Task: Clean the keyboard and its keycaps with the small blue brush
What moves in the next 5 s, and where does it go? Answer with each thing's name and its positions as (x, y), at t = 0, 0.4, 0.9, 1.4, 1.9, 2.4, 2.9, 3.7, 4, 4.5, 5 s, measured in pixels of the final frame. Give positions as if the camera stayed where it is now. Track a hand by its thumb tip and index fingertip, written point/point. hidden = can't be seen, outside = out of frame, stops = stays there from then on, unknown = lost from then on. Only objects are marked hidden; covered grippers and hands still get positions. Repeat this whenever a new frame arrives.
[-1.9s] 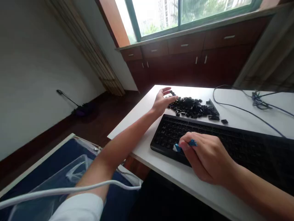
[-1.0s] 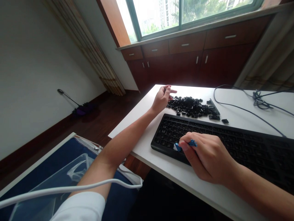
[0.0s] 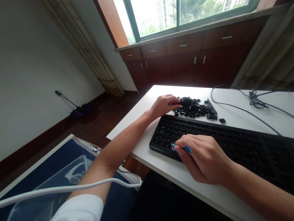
small blue brush: (181, 147) (175, 149) (181, 145) (176, 143) (178, 143) (179, 142) (183, 144) (184, 151) (172, 149) (172, 147) (173, 161)
left hand: (181, 107)/(180, 104) (180, 107)/(184, 105) (182, 109)/(187, 106) (181, 107)/(187, 105) (179, 104)/(185, 101) (178, 103)/(182, 101) (180, 106)/(183, 104) stops
right hand: (180, 150)/(178, 152) (176, 155)/(171, 153) (182, 148)/(178, 149) (179, 149)/(172, 146) (179, 148)/(175, 148) (180, 146)/(175, 146) (183, 143)/(184, 150) (180, 149)/(188, 160) (177, 156)/(169, 152) (177, 153)/(170, 152) (173, 164)/(165, 165)

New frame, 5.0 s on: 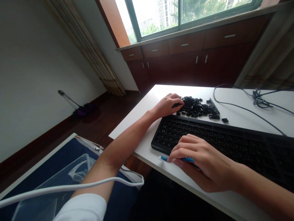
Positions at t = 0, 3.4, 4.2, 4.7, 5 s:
small blue brush: (176, 160) hidden hidden (176, 122) (177, 127)

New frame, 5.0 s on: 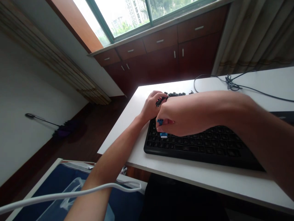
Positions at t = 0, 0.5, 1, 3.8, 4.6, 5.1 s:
small blue brush: (162, 129) (161, 135) (162, 131) hidden hidden (157, 145)
left hand: (167, 100)/(168, 99) (166, 101)/(168, 97) (165, 101)/(168, 97) (161, 101)/(163, 99) (162, 100)/(165, 97) (165, 103)/(162, 102)
right hand: (165, 126)/(177, 128) (166, 132)/(173, 136) (165, 131)/(165, 136) unknown

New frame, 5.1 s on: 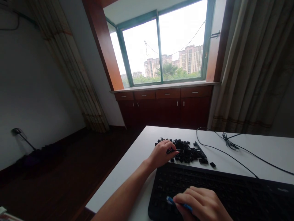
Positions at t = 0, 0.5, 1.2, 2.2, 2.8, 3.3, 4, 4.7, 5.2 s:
small blue brush: (179, 204) (184, 206) (178, 189) (178, 187) (181, 203) (180, 201) (183, 187) (183, 187) (183, 195)
right hand: (180, 200)/(176, 203) (184, 203)/(179, 205) (185, 205)/(175, 200) (191, 201)/(175, 191) (182, 205)/(176, 199) (182, 203)/(174, 195) (187, 191)/(177, 186) (186, 187)/(176, 178) (189, 181)/(176, 190)

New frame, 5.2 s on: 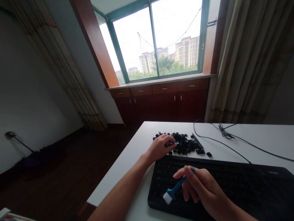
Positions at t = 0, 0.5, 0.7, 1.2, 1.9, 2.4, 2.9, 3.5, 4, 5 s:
small blue brush: (179, 184) (182, 177) (177, 191) (178, 179) (175, 200) (176, 186) (176, 175) (180, 178) (182, 188) (182, 191)
left hand: (176, 146)/(175, 142) (176, 146)/(175, 143) (175, 146)/(175, 143) (175, 145)/(175, 143) (175, 146)/(175, 143) (176, 146)/(175, 143) (176, 146)/(175, 143) (176, 146)/(175, 143) (176, 145)/(175, 143) (165, 140)/(175, 136)
right hand: (185, 171)/(173, 180) (183, 197)/(169, 183) (181, 198)/(168, 188) (179, 194)/(167, 182) (177, 187)/(170, 193) (182, 178)/(173, 175) (183, 177)/(175, 175) (183, 181)/(180, 181) (184, 188)/(181, 194) (184, 189)/(182, 197)

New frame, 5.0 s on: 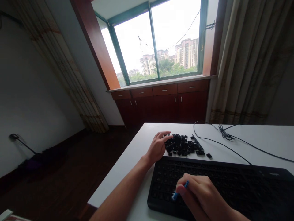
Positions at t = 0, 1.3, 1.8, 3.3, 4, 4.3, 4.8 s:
left hand: (164, 141)/(174, 137) (164, 138)/(159, 133) (159, 137)/(156, 138) (163, 135)/(164, 135) (168, 138)/(169, 138) (169, 140)/(170, 137) (172, 141)/(168, 140)

